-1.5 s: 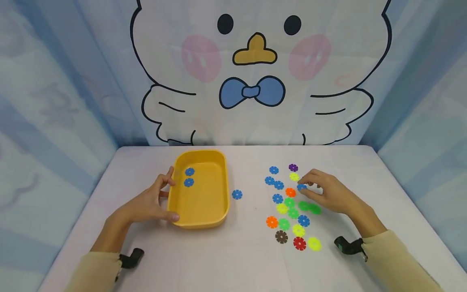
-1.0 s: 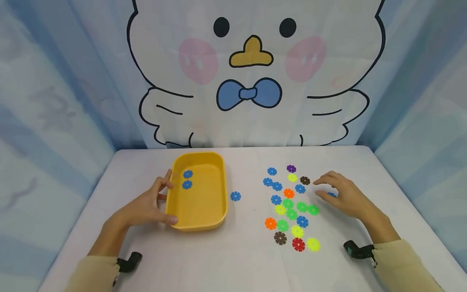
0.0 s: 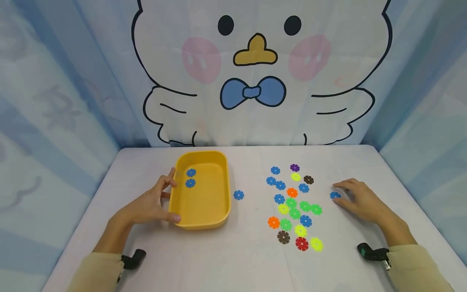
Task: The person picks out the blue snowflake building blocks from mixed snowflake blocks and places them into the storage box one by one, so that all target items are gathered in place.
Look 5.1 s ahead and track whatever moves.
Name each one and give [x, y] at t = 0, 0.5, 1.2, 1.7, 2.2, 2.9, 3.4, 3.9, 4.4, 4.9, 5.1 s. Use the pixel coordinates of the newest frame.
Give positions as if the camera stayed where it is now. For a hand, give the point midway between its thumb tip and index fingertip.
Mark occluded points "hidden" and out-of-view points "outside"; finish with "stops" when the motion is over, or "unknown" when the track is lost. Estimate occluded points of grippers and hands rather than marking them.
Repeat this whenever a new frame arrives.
blue snowflake block: [335, 195] [336, 196] [336, 198] [332, 195] [319, 186] [304, 176] [292, 169] [273, 164] [254, 163] [239, 164] [231, 163]
right hand: [333, 194] [334, 197] [333, 199] [328, 197] [317, 187] [302, 178] [290, 172] [272, 168] [253, 167] [238, 167] [231, 166]

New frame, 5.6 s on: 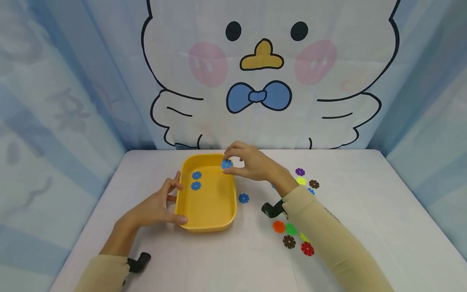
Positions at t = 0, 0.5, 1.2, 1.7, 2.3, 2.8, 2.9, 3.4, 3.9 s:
blue snowflake block: [227, 165] [210, 171] [200, 181] [197, 182] [195, 187] [196, 190] [195, 190] [194, 193] [194, 194]
right hand: [225, 167] [209, 173] [199, 185] [196, 185] [195, 190] stops

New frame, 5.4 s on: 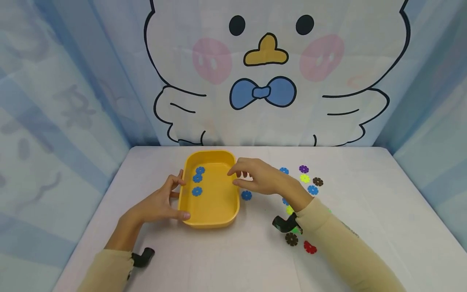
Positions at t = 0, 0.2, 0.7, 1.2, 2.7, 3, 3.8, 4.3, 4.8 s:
blue snowflake block: [312, 190] [312, 190] [312, 190] [312, 190] [313, 189] [313, 189] [314, 192] [310, 193] [300, 187]
right hand: [232, 180] [240, 179] [261, 172] [288, 171] [310, 188] [311, 190] [311, 192] [307, 194] [299, 188]

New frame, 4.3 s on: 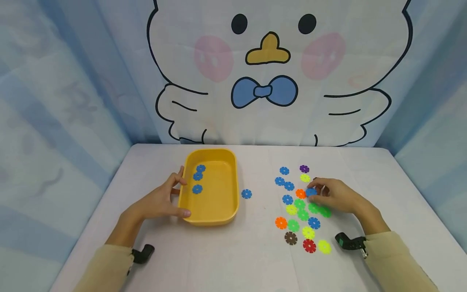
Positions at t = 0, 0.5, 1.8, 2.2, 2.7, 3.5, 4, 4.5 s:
blue snowflake block: [311, 192] [300, 186] [262, 176] [250, 174] [239, 174] [218, 172] [207, 174] [199, 177]
right hand: [308, 194] [299, 187] [261, 179] [249, 177] [238, 175] [216, 174] [205, 176] [200, 180]

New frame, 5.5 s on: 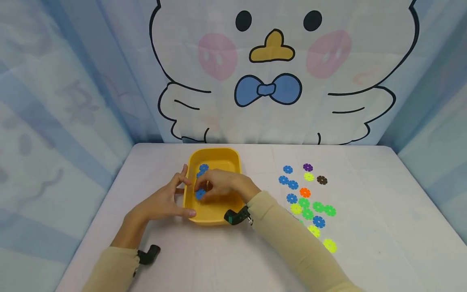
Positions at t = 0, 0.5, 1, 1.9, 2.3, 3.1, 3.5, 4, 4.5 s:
right hand: [200, 196] [199, 197] [201, 198] [212, 187] [225, 184] [245, 183] [258, 185] [281, 185] [295, 192]

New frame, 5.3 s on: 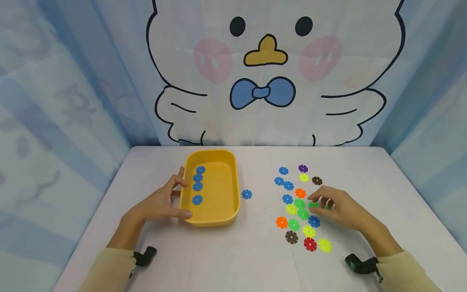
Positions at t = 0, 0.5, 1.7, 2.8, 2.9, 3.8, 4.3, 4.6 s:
blue snowflake block: [314, 221] [314, 221] [315, 221] [321, 222] [321, 223] [316, 212] [298, 202] [286, 197]
right hand: [310, 206] [314, 213] [312, 221] [312, 222] [313, 224] [311, 214] [295, 205] [284, 202]

